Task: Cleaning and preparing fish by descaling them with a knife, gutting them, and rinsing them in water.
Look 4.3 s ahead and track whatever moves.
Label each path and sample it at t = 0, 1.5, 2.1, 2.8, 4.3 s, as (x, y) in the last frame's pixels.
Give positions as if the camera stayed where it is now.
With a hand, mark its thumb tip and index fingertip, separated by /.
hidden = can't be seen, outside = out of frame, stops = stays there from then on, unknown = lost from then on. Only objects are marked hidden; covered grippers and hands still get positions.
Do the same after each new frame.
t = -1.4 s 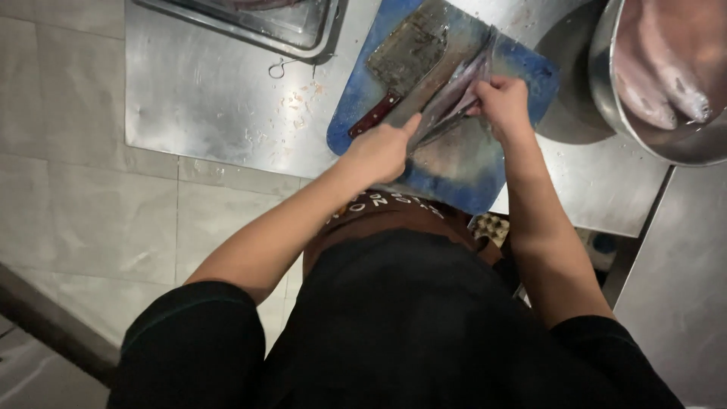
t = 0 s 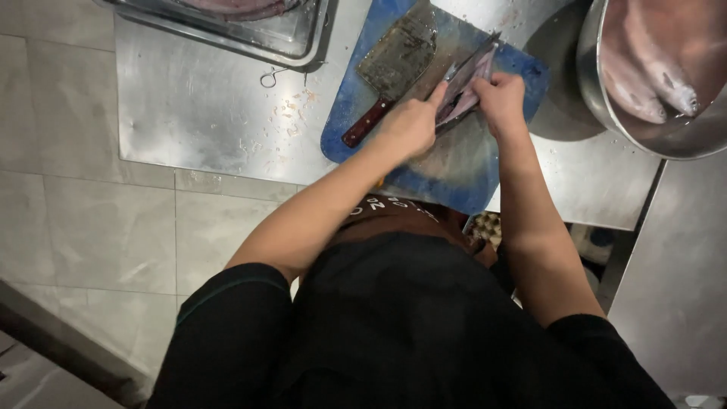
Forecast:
butterflied fish: (466, 91) (449, 97) (461, 96) (471, 106) (492, 110)
yellow-handled knife: (445, 82) (422, 111) (448, 98) (470, 89) (430, 40)
left hand: (415, 127)/(441, 84) (382, 151)/(416, 107) (417, 142)/(445, 99) (422, 137)/(452, 97) (476, 102)/(486, 110)
right hand: (475, 84)/(488, 96) (469, 94)/(474, 92) (464, 103)/(472, 99) (470, 103)/(474, 101) (486, 140)/(483, 115)

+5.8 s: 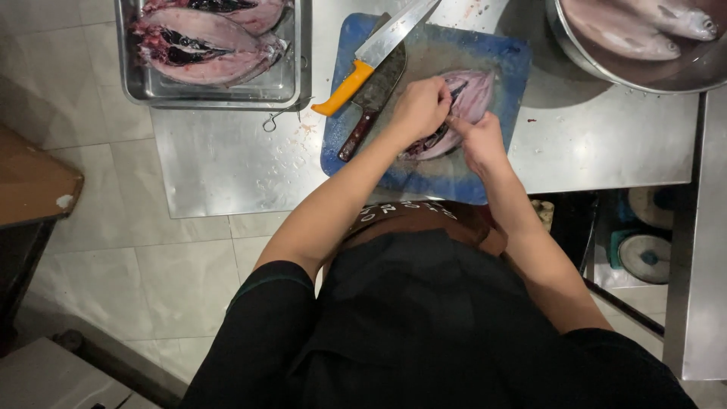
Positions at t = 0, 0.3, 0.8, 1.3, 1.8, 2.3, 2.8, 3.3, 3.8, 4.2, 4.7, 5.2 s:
butterflied fish: (457, 111) (456, 111) (448, 116) (451, 93) (439, 80) (442, 84) (436, 86) (434, 92) (426, 89) (442, 73) (442, 73) (432, 85)
clump of pink fish guts: hidden hidden hidden hidden hidden hidden hidden hidden (393, 124) (421, 119) (494, 190) (548, 243)
left hand: (446, 101)/(443, 102) (446, 106)/(442, 108) (445, 103)/(447, 104) (436, 132)/(438, 124) (441, 114)/(443, 114) (436, 113)/(437, 115) (425, 126)/(423, 119) (416, 120)/(417, 123) (394, 131)/(400, 133) (418, 108)/(428, 99) (477, 99)/(490, 100) (407, 131)/(417, 130)
right hand: (447, 120)/(455, 112) (446, 122)/(453, 115) (448, 119)/(456, 115) (450, 98)/(452, 89) (447, 108)/(457, 103) (459, 106)/(458, 99) (452, 114)/(459, 100) (432, 111)/(414, 96) (410, 107)/(411, 78) (452, 122)/(457, 104) (544, 169)/(552, 160) (556, 253)/(572, 251)

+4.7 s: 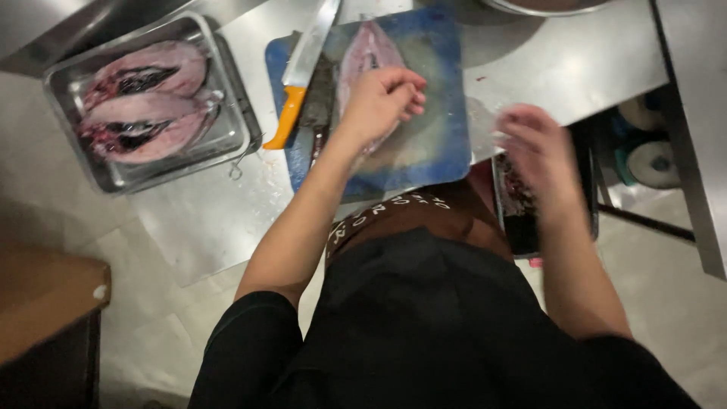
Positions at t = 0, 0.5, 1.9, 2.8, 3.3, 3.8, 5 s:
butterflied fish: (368, 66) (368, 85) (369, 83) (366, 83) (368, 84) (368, 76) (360, 80)
clump of pink fish guts: (472, 160) (548, 189) hidden hidden hidden hidden hidden
left hand: (410, 89)/(423, 84) (361, 138)/(373, 131) (386, 122)/(386, 130) (378, 113)/(382, 124) (376, 110)/(382, 117) (387, 134)/(390, 131) (371, 126)/(372, 128)
right hand: (506, 128)/(511, 116) (557, 196)/(574, 188) (386, 125)/(388, 124) (386, 129)/(388, 125) (387, 126)/(388, 124) (397, 113)/(398, 106) (388, 115)/(388, 115)

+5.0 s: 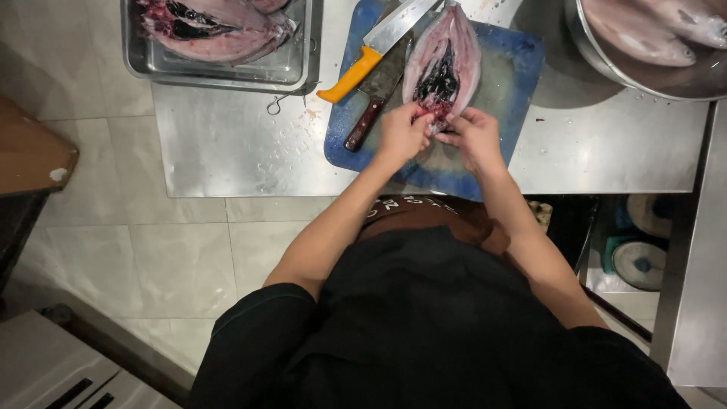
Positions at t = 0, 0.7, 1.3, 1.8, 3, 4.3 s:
left hand: (431, 116)/(429, 119) (423, 118)/(419, 119) (425, 134)/(425, 130) (439, 138)/(429, 125) (429, 103)/(437, 107) (441, 99)/(440, 102)
right hand: (448, 114)/(447, 113) (464, 110)/(465, 109) (438, 133)/(433, 99) (443, 132)/(437, 100) (444, 133)/(439, 101) (437, 134)/(440, 106)

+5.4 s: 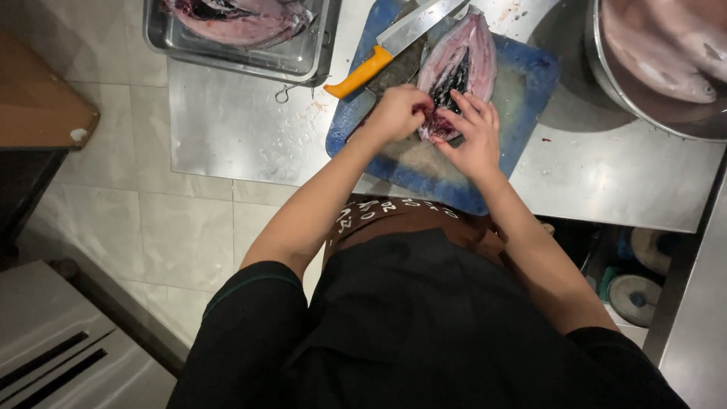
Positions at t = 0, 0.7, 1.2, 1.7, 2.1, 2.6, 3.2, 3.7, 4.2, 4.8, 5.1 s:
dark red fish gills: hidden hidden hidden hidden hidden hidden (431, 120) (428, 118) (406, 106) (451, 100) (541, 209)
left hand: (422, 113)/(430, 109) (455, 92)/(446, 101) (451, 100)/(442, 105) (427, 105)/(428, 108) (436, 135)/(431, 130) (440, 127)/(436, 122) (428, 131)/(424, 130) (420, 123)/(421, 118) (405, 112)/(405, 115) (437, 101)/(466, 88) (534, 206)/(562, 201)
right hand: (431, 140)/(438, 111) (438, 140)/(443, 115) (436, 137)/(443, 113) (434, 139)/(439, 111) (437, 140)/(442, 107) (436, 139)/(443, 106) (432, 141)/(441, 105) (428, 139)/(439, 104) (426, 138)/(439, 103) (484, 189)/(493, 179) (526, 259)/(535, 253)

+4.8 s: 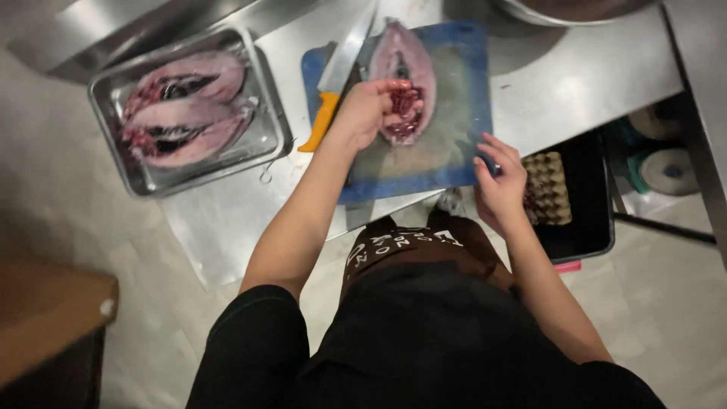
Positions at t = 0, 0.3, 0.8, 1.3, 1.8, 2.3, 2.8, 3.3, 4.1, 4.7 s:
butterflied fish: (401, 77) (401, 77) (401, 77) (401, 77) (391, 88) (393, 124) (388, 141) (403, 129) (394, 122) (394, 108)
yellow-handled knife: (334, 80) (334, 80) (334, 80) (334, 80) (334, 80) (334, 80) (322, 84) (383, 104) (392, 115) (404, 89)
cleaver with dark wooden handle: (350, 89) (350, 89) (350, 89) (350, 89) (337, 117) (323, 120) (327, 111) stops
dark red fish gills: (406, 105) (535, 148) hidden hidden hidden hidden hidden hidden hidden hidden
left hand: (394, 113)/(412, 89) (528, 149)/(549, 131) (619, 189)/(627, 194) (450, 160)/(451, 157) (352, 157)/(347, 150) (339, 149)/(339, 143) (313, 117)/(314, 88) (391, 133)/(386, 130) (397, 142)/(385, 133) (408, 111)/(397, 113)
right hand: (477, 160)/(479, 147) (550, 196)/(554, 186) (586, 241)/(588, 232) (537, 190)/(534, 180) (407, 82)/(422, 64) (415, 130)/(412, 128) (390, 116)/(373, 100) (408, 110)/(408, 79) (410, 112)/(407, 84) (413, 115)/(413, 88)

